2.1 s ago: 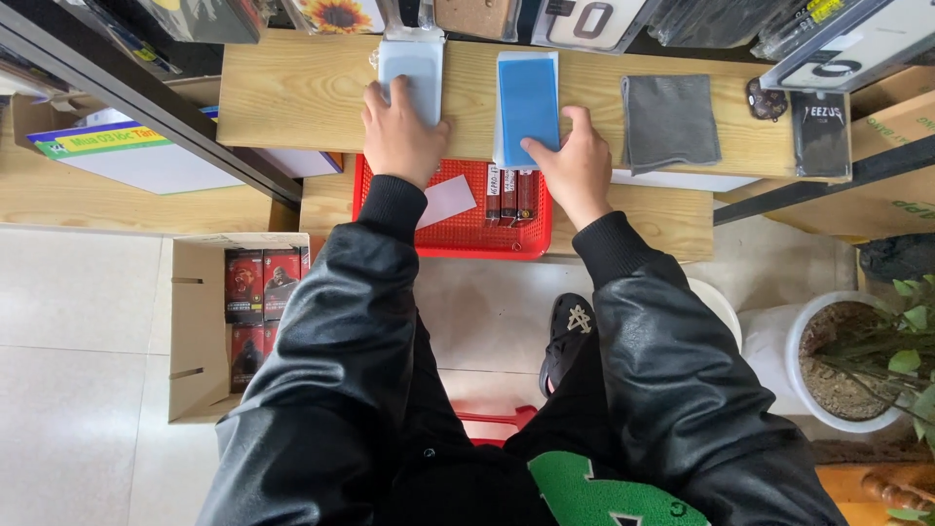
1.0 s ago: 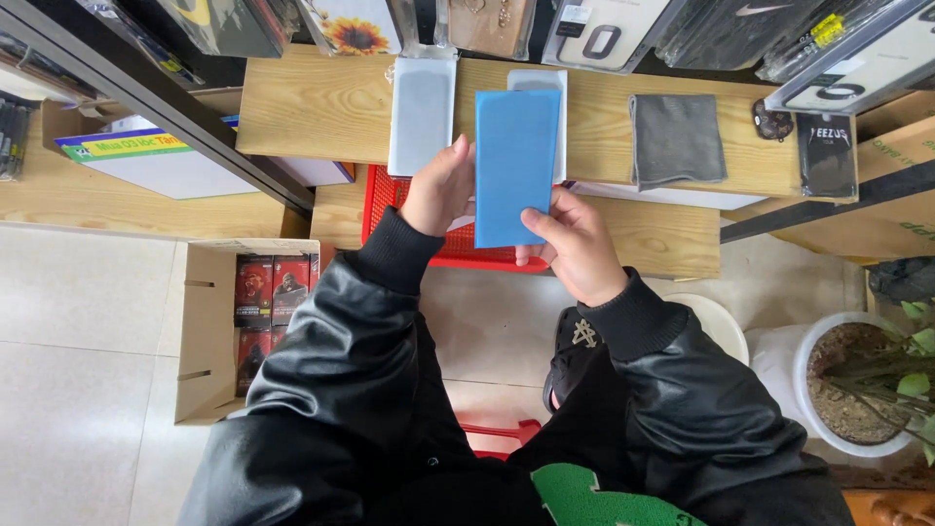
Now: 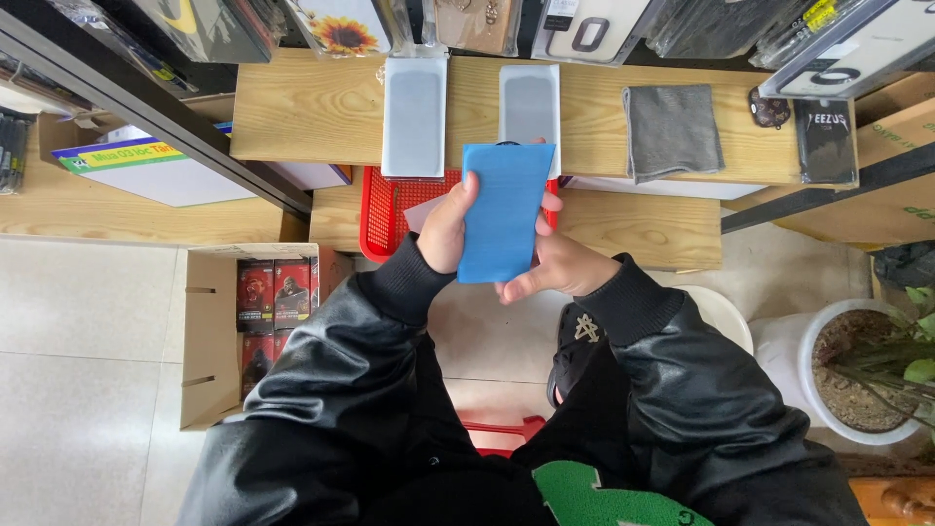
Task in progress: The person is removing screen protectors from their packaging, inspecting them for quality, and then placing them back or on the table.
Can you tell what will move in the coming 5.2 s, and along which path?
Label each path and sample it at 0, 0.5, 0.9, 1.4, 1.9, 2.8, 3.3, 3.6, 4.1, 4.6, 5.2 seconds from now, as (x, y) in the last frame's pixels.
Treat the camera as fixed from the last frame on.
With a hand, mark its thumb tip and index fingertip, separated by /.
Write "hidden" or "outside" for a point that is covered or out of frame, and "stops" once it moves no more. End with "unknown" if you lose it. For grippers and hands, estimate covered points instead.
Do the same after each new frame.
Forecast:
blue sleeve: (503, 212) (504, 207) (495, 215) (531, 267) (544, 286) (550, 280) (554, 308) (536, 307) (522, 305) (468, 241) (460, 219)
black screen protector: (507, 145) (511, 134) (501, 135) (559, 194) (581, 195) (597, 191) (633, 180) (584, 211) (528, 261) (504, 237) (496, 235)
left hand: (464, 168)/(553, 170) (489, 179)/(528, 172) (518, 211)/(533, 185) (558, 282)/(579, 239) (563, 297)/(591, 251) (571, 284)/(602, 245) (558, 295)/(603, 280) (528, 230)/(609, 250) (501, 207)/(569, 212) (477, 173)/(531, 184) (458, 174)/(498, 168)
right hand: (497, 293)/(493, 268) (491, 250)/(495, 233) (567, 178)/(547, 164) (580, 216)/(533, 160) (633, 167)/(563, 149) (664, 145)/(585, 147) (735, 109)/(662, 104) (668, 123)/(600, 135) (589, 164)/(526, 184) (550, 211)/(529, 156) (522, 252)/(492, 178)

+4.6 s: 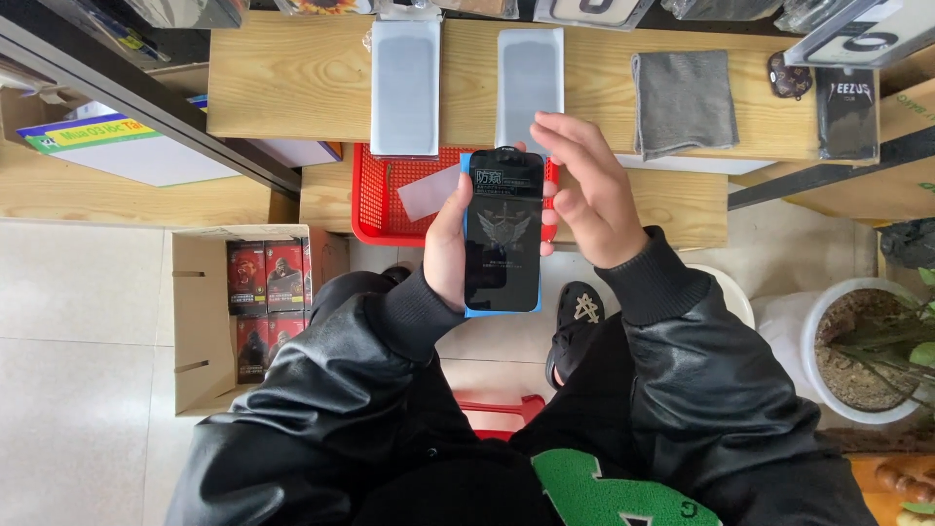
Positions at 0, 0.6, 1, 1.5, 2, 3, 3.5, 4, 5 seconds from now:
blue sleeve: (465, 234) (456, 208) (417, 141) (411, 137) (468, 167) (439, 151) (482, 175) (432, 141) (493, 185)
black screen protector: (504, 229) (495, 225) (464, 205) (461, 196) (501, 237) (474, 216) (500, 243) (472, 205) (505, 244)
left hand: (475, 159)/(534, 169) (453, 159)/(498, 151) (411, 149)/(474, 113) (407, 150)/(468, 113) (469, 177)/(538, 173) (429, 160)/(507, 157) (478, 182)/(547, 189) (428, 150)/(504, 152) (485, 183)/(546, 207)
right hand: (555, 200)/(531, 138) (524, 246)/(491, 163) (488, 321)/(442, 249) (480, 347)/(433, 287) (537, 243)/(488, 181) (481, 314)/(433, 258) (544, 233)/(504, 161) (487, 326)/(442, 255) (539, 221)/(519, 139)

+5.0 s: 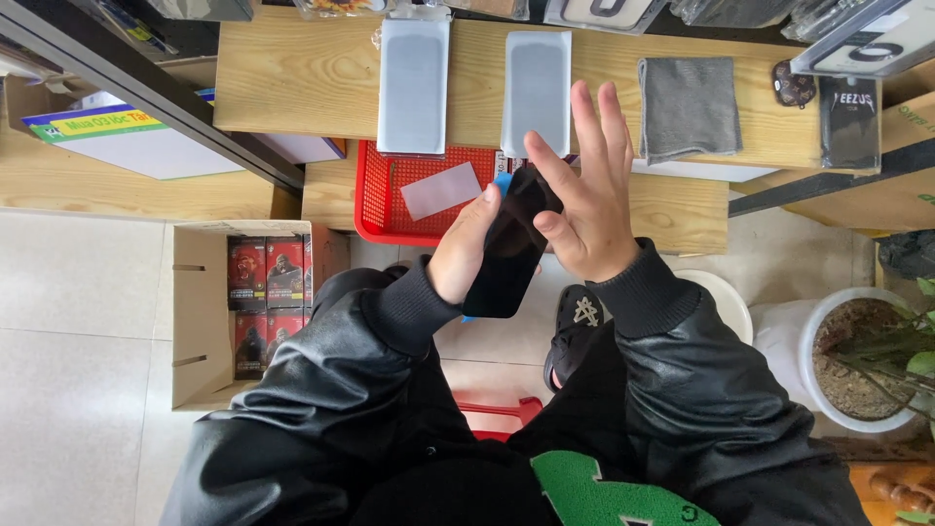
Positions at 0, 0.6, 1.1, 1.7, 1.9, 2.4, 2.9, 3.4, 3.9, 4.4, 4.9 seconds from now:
blue sleeve: (501, 184) (457, 158) (458, 268) (437, 256) (437, 237) (429, 233) (448, 241) (448, 241) (440, 218) (446, 206) (488, 224)
black screen protector: (511, 243) (497, 219) (451, 181) (423, 170) (408, 161) (436, 170) (419, 170) (435, 169) (453, 170) (469, 180) (525, 225)
left hand: (493, 182)/(553, 207) (458, 163)/(530, 162) (405, 133)/(478, 131) (372, 133)/(439, 111) (351, 130)/(407, 101) (372, 132)/(394, 90) (356, 129)/(399, 95) (373, 135)/(409, 93) (401, 121)/(421, 88) (433, 129)/(438, 94) (508, 200)/(512, 130)
right hand: (547, 221)/(530, 138) (545, 216)/(543, 124) (514, 291)/(484, 189) (514, 309)/(473, 219) (508, 322)/(464, 241) (503, 312)/(456, 247) (530, 284)/(489, 210) (513, 302)/(479, 231) (501, 321)/(463, 248) (507, 329)/(467, 262) (551, 267)/(508, 197)

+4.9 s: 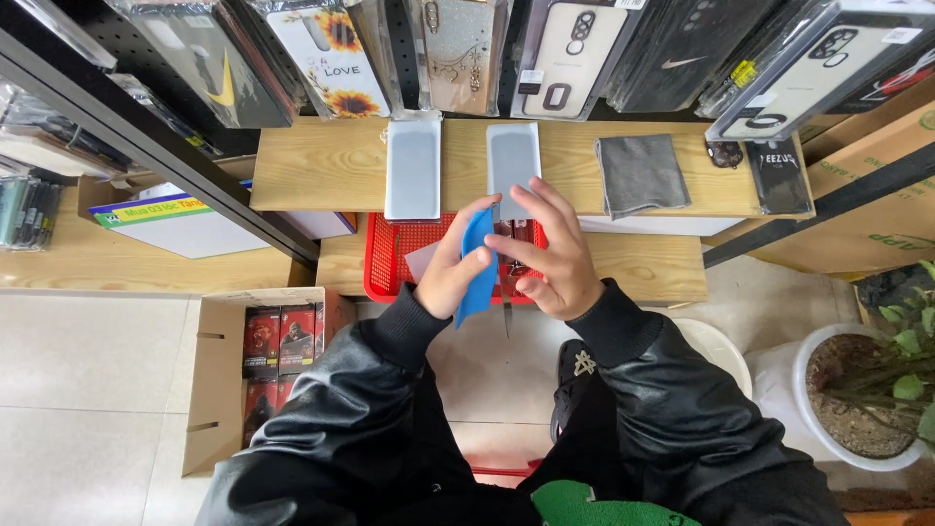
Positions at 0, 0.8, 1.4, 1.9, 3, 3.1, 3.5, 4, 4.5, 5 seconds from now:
blue sleeve: (475, 266) (480, 233) (456, 221) (462, 220) (464, 220) (464, 220) (465, 221) (487, 244) (458, 285) (453, 284)
black screen protector: (503, 263) (499, 253) (547, 232) (547, 234) (556, 258) (554, 263) (550, 267) (530, 241) (476, 220) (462, 215)
left hand: (488, 244)/(490, 194) (524, 271)/(482, 186) (476, 225)/(450, 173) (481, 229)/(459, 178) (485, 228)/(464, 182) (485, 230)/(465, 184) (487, 229)/(467, 181) (517, 270)/(499, 201) (454, 221)/(484, 198) (431, 205)/(484, 202)
right hand: (523, 291)/(487, 241) (506, 247)/(504, 196) (595, 194)/(521, 197) (598, 204)/(523, 202) (606, 220)/(534, 187) (605, 228)/(531, 193) (603, 253)/(528, 204) (531, 251)/(553, 175) (547, 225)/(554, 170) (531, 227)/(515, 198)

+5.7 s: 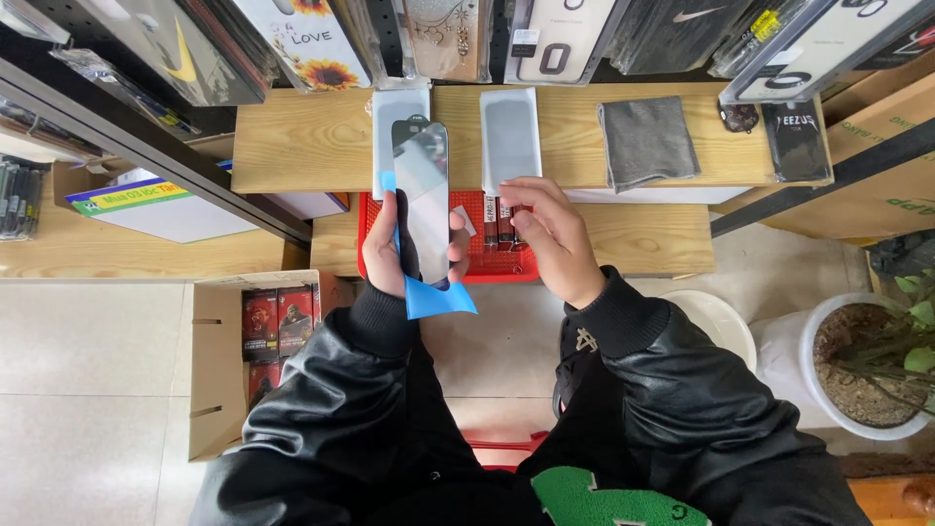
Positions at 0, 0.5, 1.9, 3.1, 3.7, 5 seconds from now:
blue sleeve: (427, 289) (430, 300) (481, 234) (510, 279) (512, 288) (514, 301)
black screen protector: (422, 202) (438, 235) (541, 236) (572, 213) (571, 214) (559, 206)
left hand: (390, 198)/(446, 193) (397, 215)/(466, 237) (476, 209)/(479, 222) (518, 272)/(518, 264) (520, 283)/(523, 273) (536, 273)/(543, 271)
right hand: (523, 210)/(502, 192) (515, 216)/(492, 199) (548, 268)/(554, 160) (614, 196)/(554, 152) (613, 201)/(560, 147) (600, 192)/(590, 126)

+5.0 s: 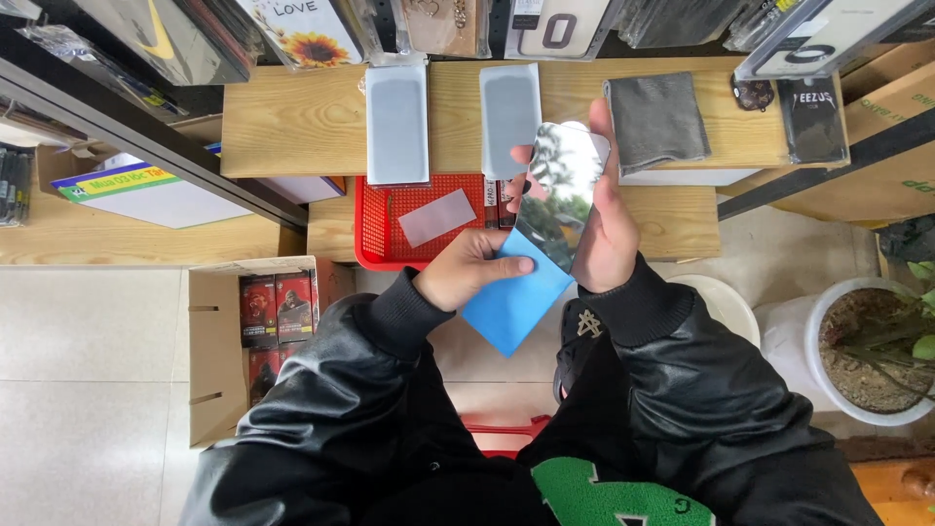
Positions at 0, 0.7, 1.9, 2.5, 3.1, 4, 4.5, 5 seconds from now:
blue sleeve: (514, 292) (505, 267) (467, 230) (472, 231) (495, 252) (470, 238) (462, 202) (416, 137)
black screen protector: (562, 193) (514, 204) hidden hidden hidden hidden hidden hidden
left hand: (538, 264)/(545, 260) (504, 226)/(506, 227) (448, 184)/(452, 203) (440, 190)/(455, 217) (478, 206)/(473, 242) (435, 182)/(451, 199) (448, 178)/(443, 164) (420, 140)/(388, 118)
right hand: (606, 179)/(596, 106) (553, 215)/(498, 190) (467, 276)/(461, 270) (462, 280)/(454, 291) (525, 192)/(523, 224) (487, 230)/(483, 244) (468, 237)/(465, 256) (484, 211)/(480, 231)

